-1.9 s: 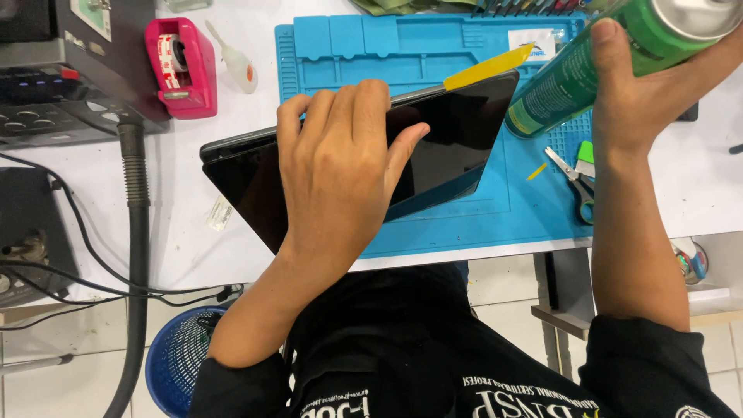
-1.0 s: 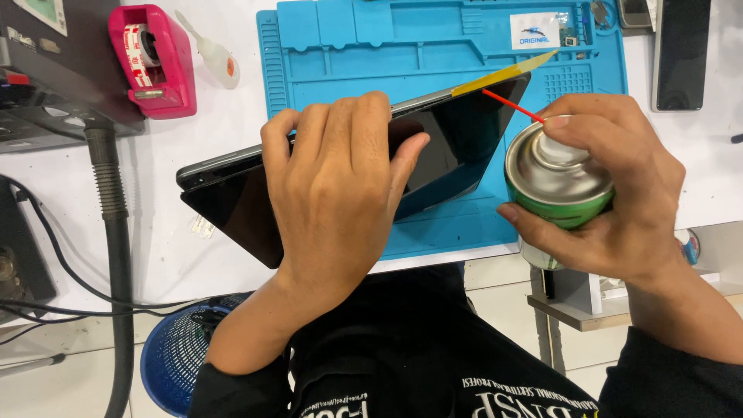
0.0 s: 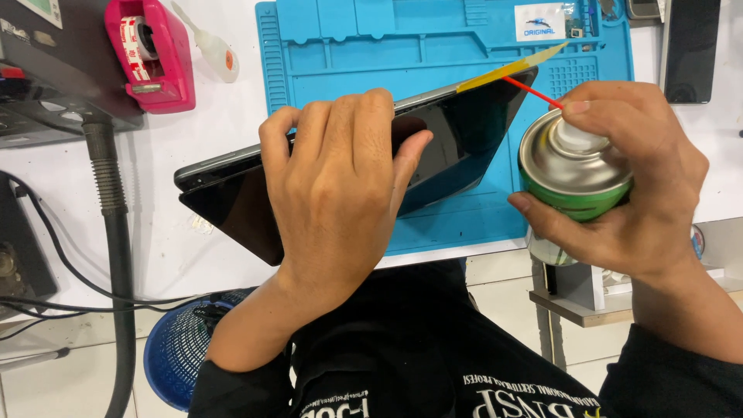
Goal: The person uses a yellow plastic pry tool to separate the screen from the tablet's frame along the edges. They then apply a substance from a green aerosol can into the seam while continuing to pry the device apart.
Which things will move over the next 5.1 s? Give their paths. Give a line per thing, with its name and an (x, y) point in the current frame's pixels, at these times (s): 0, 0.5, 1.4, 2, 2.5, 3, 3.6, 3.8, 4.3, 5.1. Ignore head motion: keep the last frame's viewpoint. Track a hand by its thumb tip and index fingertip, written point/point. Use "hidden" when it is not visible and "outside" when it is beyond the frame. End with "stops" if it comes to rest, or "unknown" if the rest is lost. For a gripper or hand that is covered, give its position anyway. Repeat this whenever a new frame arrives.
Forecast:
dark grey tablet: (367, 166) (370, 165) (376, 166) (375, 171) (356, 189) (353, 198) (354, 201) (356, 200) (353, 204) (357, 208)
green aerosol can: (571, 186) (593, 181) (603, 182) (634, 107) (605, 109) stops
yellow plastic pry card: (511, 69) (515, 70) (518, 73) (523, 82) (484, 112) (478, 120) hidden hidden hidden (564, 165)
left hand: (425, 111)/(379, 125) (428, 112)/(381, 129) (434, 115)/(385, 133) (423, 117)/(390, 136) (422, 134)/(385, 152) (429, 159)/(388, 156) (432, 164)/(390, 152) (432, 166)/(391, 157) (427, 175)/(393, 169) (428, 185)/(399, 184)
right hand: (517, 191)/(580, 108) (537, 186)/(603, 104) (545, 186)/(614, 105) (666, 100)/(725, 59) (552, 137)/(555, 77) (547, 90)/(521, 116) (563, 88)/(543, 126) (563, 101)/(548, 133) (561, 110)/(547, 138) (559, 155)/(545, 151)

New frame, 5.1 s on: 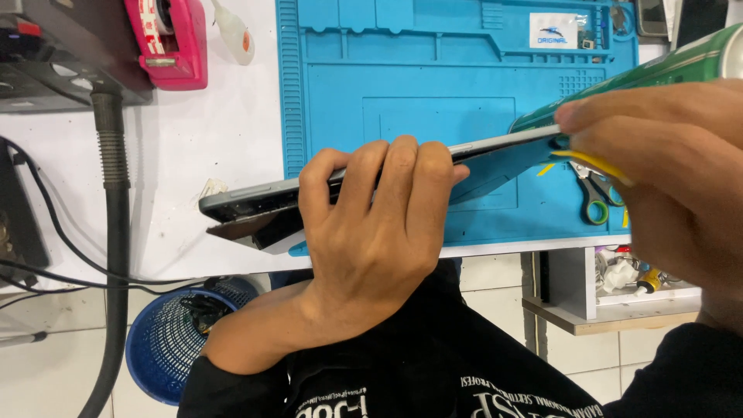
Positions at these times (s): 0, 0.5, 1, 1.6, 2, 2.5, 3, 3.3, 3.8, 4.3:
dark grey tablet: (389, 188) (411, 193) (423, 206) (407, 219) stops
yellow plastic pry card: (590, 164) (655, 174) (565, 211) (544, 211) hidden hidden hidden (586, 224) (557, 226) hidden
left hand: (468, 167)/(431, 167) (486, 185)/(446, 186) (497, 203)/(454, 201) (489, 221)/(451, 216) (490, 218)/(452, 214) (488, 220)/(452, 214) (486, 217)/(451, 214) (479, 216)/(451, 215) (487, 217)/(451, 219) (484, 223)/(453, 221)
right hand: (586, 153)/(572, 149) (646, 172)/(621, 167) (582, 190)/(559, 193) (570, 185)/(562, 206) (598, 187)/(575, 205) (608, 192)/(590, 209) (622, 198)/(593, 214) (632, 212)/(587, 209) (601, 202)/(564, 214) (611, 207)/(585, 220)

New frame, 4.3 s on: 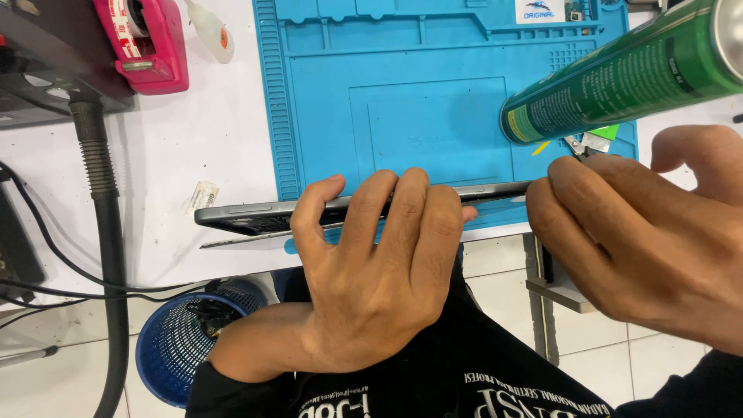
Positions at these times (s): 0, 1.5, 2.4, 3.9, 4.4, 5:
dark grey tablet: (392, 210) (398, 212) (397, 218) (424, 217) (435, 219) (430, 207)
yellow plastic pry card: hidden hidden hidden hidden (627, 227) (622, 210)
left hand: (468, 206)/(438, 206) (476, 209)/(444, 212) (470, 211)/(447, 219) (486, 213)/(453, 232) (522, 224)/(460, 223) (490, 205)/(509, 200)
right hand: (601, 180)/(577, 195) (597, 193)/(559, 197) (599, 195)/(601, 217) (705, 215)/(663, 203) (639, 209)/(626, 216) (641, 197)/(635, 200)

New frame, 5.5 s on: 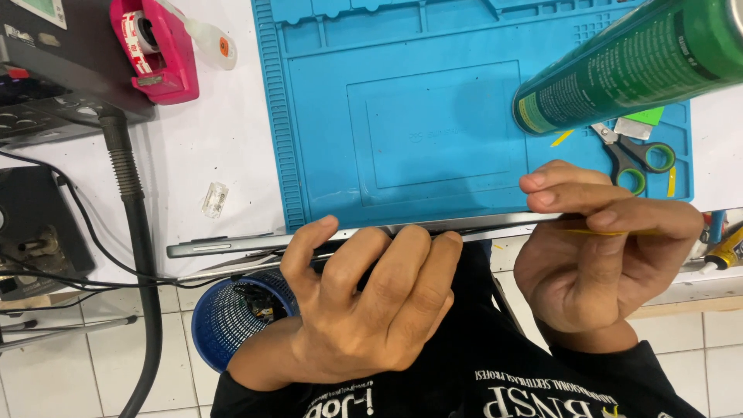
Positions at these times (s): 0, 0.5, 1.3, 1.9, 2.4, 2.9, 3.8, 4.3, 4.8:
dark grey tablet: (374, 237) (375, 246) (341, 250) (363, 255) (359, 253) (343, 257) stops
yellow plastic pry card: (604, 232) (701, 243) (528, 261) (589, 310) (554, 299) (512, 285) hidden hidden (567, 256)
left hand: (425, 260)/(449, 240) (399, 277)/(442, 252) (396, 266)/(432, 266) (438, 269)/(440, 276) (444, 279)/(441, 283) (414, 290)/(444, 284) (397, 253)/(429, 264) (398, 259)/(431, 270) (394, 261)/(430, 272)
right hand: (610, 221)/(609, 221) (697, 286)/(698, 231) (577, 246)/(536, 246) (573, 305)/(581, 286) unknown

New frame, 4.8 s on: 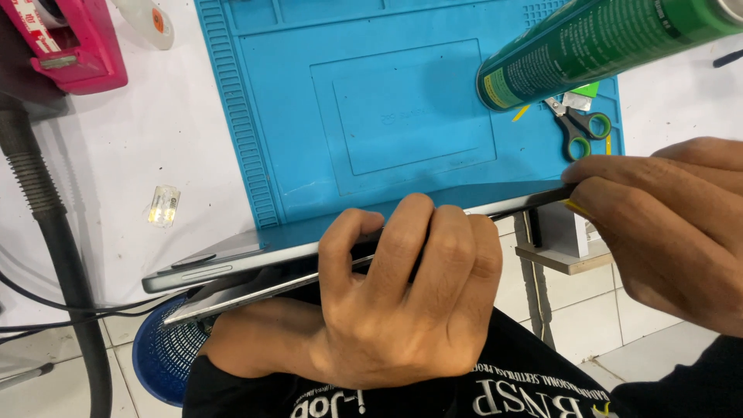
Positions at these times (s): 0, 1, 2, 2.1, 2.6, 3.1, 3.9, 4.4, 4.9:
dark grey tablet: (369, 238) (427, 207) (386, 212) (388, 212) (404, 211) (413, 209) (399, 199) (401, 205) (399, 207)
yellow plastic pry card: (576, 208) (638, 219) (607, 111) (598, 110) (589, 89) (608, 89) hidden hidden hidden
left hand: (439, 228)/(468, 237) (543, 204)/(484, 199) (489, 184)/(473, 191) (497, 190)/(473, 191) (525, 198)/(475, 191) (537, 203)/(478, 189) (528, 191)/(469, 178) (528, 194)/(470, 182) (537, 195)/(479, 183)
right hand: (591, 207)/(580, 202) (628, 192)/(625, 195) (591, 116)/(572, 95) (585, 115)/(565, 92) (582, 110)/(565, 72) (591, 103)/(583, 92) unknown

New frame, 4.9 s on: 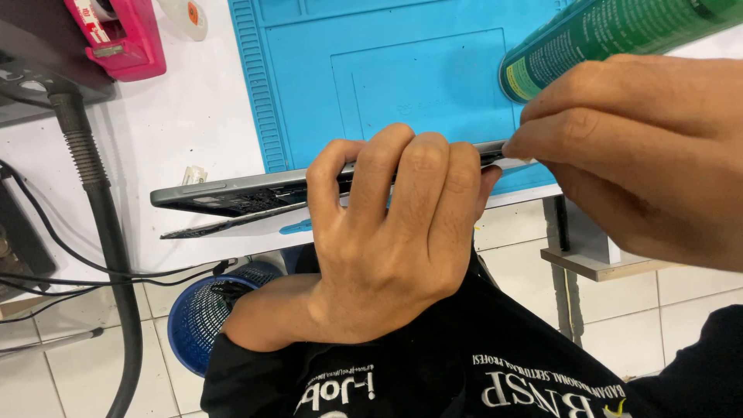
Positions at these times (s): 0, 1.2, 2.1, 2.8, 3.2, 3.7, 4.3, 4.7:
dark grey tablet: (371, 182) (350, 185) (349, 183) (352, 184) (351, 190) (352, 192) (356, 202) (357, 201)
yellow plastic pry card: hidden hidden hidden (548, 167) (542, 171) (560, 175) (581, 180) (563, 191)
left hand: (496, 172)/(457, 165) (417, 149)/(446, 174) (412, 148)/(447, 176) (423, 150)/(444, 176) (412, 159)/(448, 182) (407, 166)/(449, 185) (415, 172)/(447, 201) (421, 172)/(454, 194)
right hand: (539, 132)/(513, 144) (612, 122)/(558, 152) (602, 120)/(572, 150) (574, 151)/(559, 150) (612, 162)/(575, 162) (588, 156)/(583, 177) (608, 182)/(582, 163) (586, 186)/(581, 167)

